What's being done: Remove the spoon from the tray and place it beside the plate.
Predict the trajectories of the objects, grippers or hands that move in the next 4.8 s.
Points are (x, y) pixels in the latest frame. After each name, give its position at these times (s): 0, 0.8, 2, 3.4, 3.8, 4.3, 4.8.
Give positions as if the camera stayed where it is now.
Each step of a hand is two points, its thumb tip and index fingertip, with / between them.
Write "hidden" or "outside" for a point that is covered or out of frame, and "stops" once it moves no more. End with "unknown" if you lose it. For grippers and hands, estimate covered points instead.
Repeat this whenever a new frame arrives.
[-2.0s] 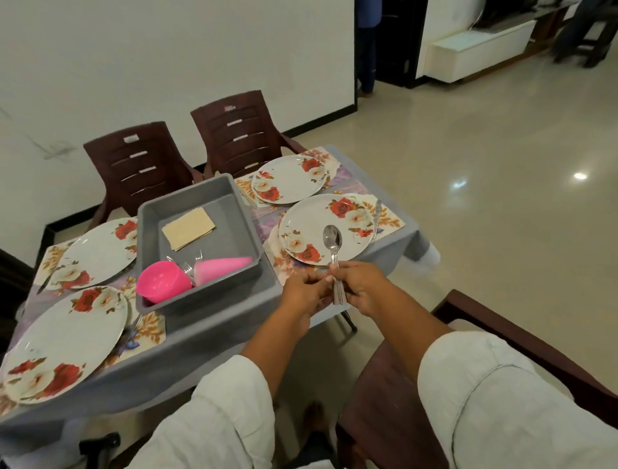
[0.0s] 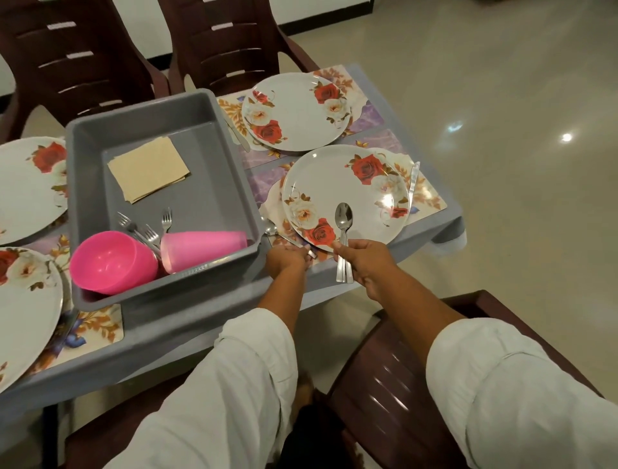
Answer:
steel spoons, dwindling to one: (344, 242) (411, 363) outside outside outside outside outside
left hand: (307, 245)/(300, 251) (406, 357)/(410, 364) outside outside outside outside outside
right hand: (332, 243)/(336, 246) (394, 374)/(392, 367) outside outside outside outside outside

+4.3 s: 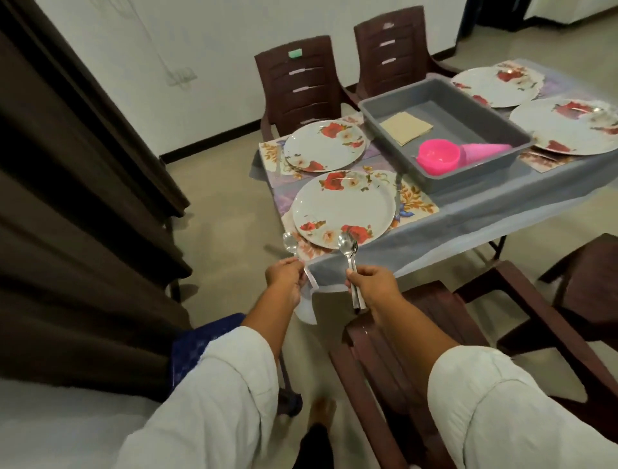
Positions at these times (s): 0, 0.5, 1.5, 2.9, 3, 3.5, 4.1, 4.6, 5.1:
steel spoon: (300, 259) (294, 232) (291, 225) (286, 216) stops
steel spoon: hidden hidden hidden hidden hidden (302, 161) (276, 130) (309, 120) (336, 110)
steel spoons, dwindling to one: (353, 270) (338, 220) (334, 215) (343, 223) (343, 218) (321, 177) (289, 138) (313, 133) (322, 136)
left hand: (305, 267)/(302, 260) (284, 236)/(290, 232) (293, 235)/(295, 232) (331, 239)/(330, 234) (329, 232)/(331, 228) (298, 180)/(302, 179) (269, 140)/(275, 141) (299, 128)/(304, 129) (330, 113)/(333, 115)
right hand: (349, 274)/(346, 276) (333, 222)/(333, 224) (330, 215)/(330, 218) (335, 224)/(336, 226) (336, 219)/(336, 222) (315, 173)/(314, 178) (287, 135)/(286, 140) (309, 131)/(309, 132) (321, 132)/(321, 135)

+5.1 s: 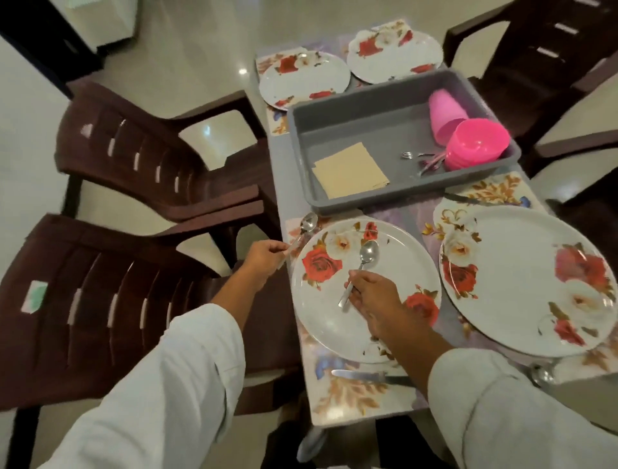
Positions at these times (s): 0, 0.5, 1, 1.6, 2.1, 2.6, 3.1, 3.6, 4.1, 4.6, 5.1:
steel spoon: (295, 240) (311, 232) (332, 219) (332, 218) (315, 227) stops
steel spoons, dwindling to one: (358, 274) (344, 276) (347, 292) (343, 293) (292, 294) (173, 341) (26, 270) outside (49, 115) (98, 60) (159, 43)
left hand: (286, 253)/(290, 250) (298, 240)/(302, 237) (314, 226)/(313, 230) (308, 228)/(309, 232) (273, 263)/(272, 268) (149, 362)/(162, 359) (22, 293)/(20, 292) outside (38, 126)/(46, 128) (90, 66)/(90, 67) (151, 50)/(154, 52)
right hand: (353, 274)/(349, 276) (335, 274)/(336, 274) (342, 288)/(343, 290) (337, 290)/(339, 290) (282, 295)/(282, 297) (165, 341)/(169, 340) (71, 279)/(61, 293) outside/(11, 204) (67, 121)/(78, 128) (113, 68)/(124, 76) (167, 57)/(175, 62)

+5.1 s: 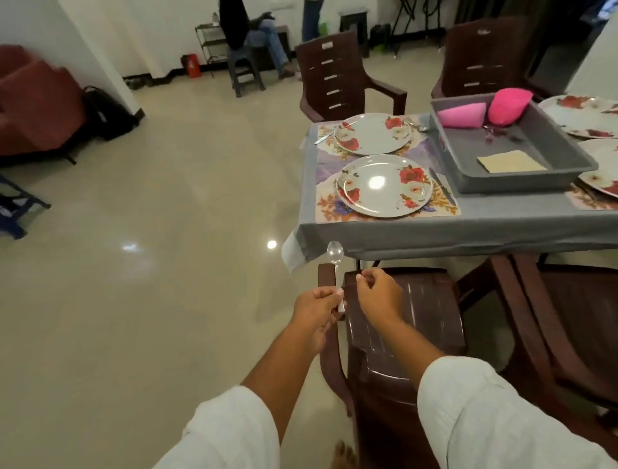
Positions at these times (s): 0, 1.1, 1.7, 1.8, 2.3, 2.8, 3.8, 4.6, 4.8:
steel spoons, dwindling to one: (337, 276) (327, 192) (331, 200) (332, 200) (335, 204) (330, 194) stops
left hand: (341, 293)/(341, 292) (327, 203)/(332, 204) (338, 211)/(336, 212) (340, 213)/(336, 213) (343, 214)/(337, 222) (336, 207)/(334, 214) (523, 323)/(512, 316) outside outside
right hand: (360, 273)/(361, 271) (358, 194)/(362, 195) (359, 197)/(365, 198) (361, 198)/(366, 199) (362, 197)/(369, 198) (365, 199)/(373, 200) (535, 339)/(573, 331) outside outside

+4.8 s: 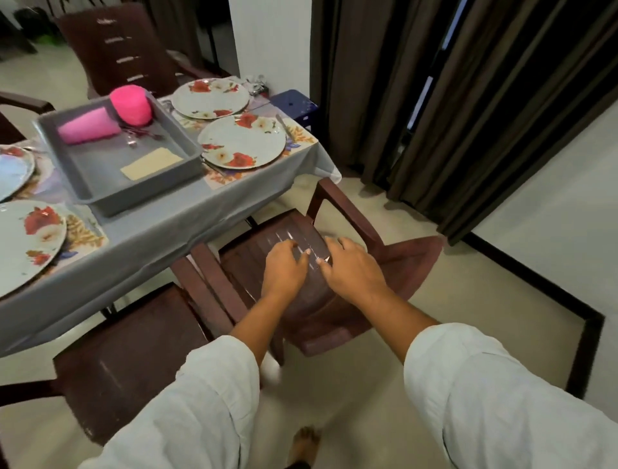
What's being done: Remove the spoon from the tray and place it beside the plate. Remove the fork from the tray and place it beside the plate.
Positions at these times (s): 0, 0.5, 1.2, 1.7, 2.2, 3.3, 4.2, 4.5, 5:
bunch of steel forks: (137, 134) (137, 134) (137, 134) (137, 134) (137, 134) (137, 134) (148, 148) (149, 145) (146, 141)
left hand: (308, 248)/(298, 245) (387, 192)/(375, 194) (373, 139)/(362, 145) (338, 110)/(329, 115) (297, 86)/(285, 95) (173, 101)/(168, 109) (155, 119)/(152, 128) (157, 120)/(153, 129) (159, 116)/(155, 123)
right hand: (320, 257)/(330, 235) (401, 199)/(399, 186) (395, 140)/(384, 130) (345, 99)/(333, 90) (297, 79)/(282, 75) (151, 107)/(143, 112) (135, 139)/(133, 147) (137, 135)/(135, 141) (133, 130)/(134, 139)

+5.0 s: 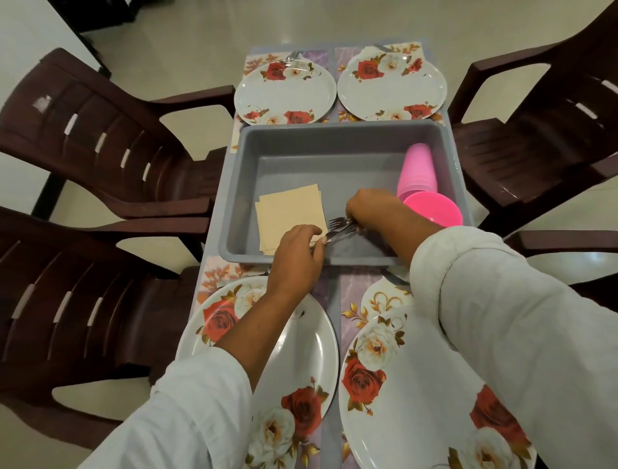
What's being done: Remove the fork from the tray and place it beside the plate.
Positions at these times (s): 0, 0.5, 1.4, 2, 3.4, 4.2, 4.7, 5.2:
bunch of steel forks: (345, 226) (339, 166) (269, 341) (212, 433) (209, 357) (230, 352) (232, 360) (229, 391)
steel fork: hidden hidden hidden (162, 465) (174, 299) (222, 276) (223, 277) (185, 290)
left hand: (320, 236)/(319, 229) (304, 238)/(305, 227) (245, 384)/(242, 394) (184, 452)/(189, 456) (188, 301)/(197, 298) (232, 269)/(237, 270) (229, 266)/(236, 268) (220, 374)/(219, 375)
right hand: (366, 216)/(360, 216) (334, 164)/(335, 164) (247, 357)/(247, 356) (194, 432)/(198, 418) (196, 347)/(202, 341) (221, 343)/(223, 339) (224, 353)/(226, 351) (223, 375)/(224, 371)

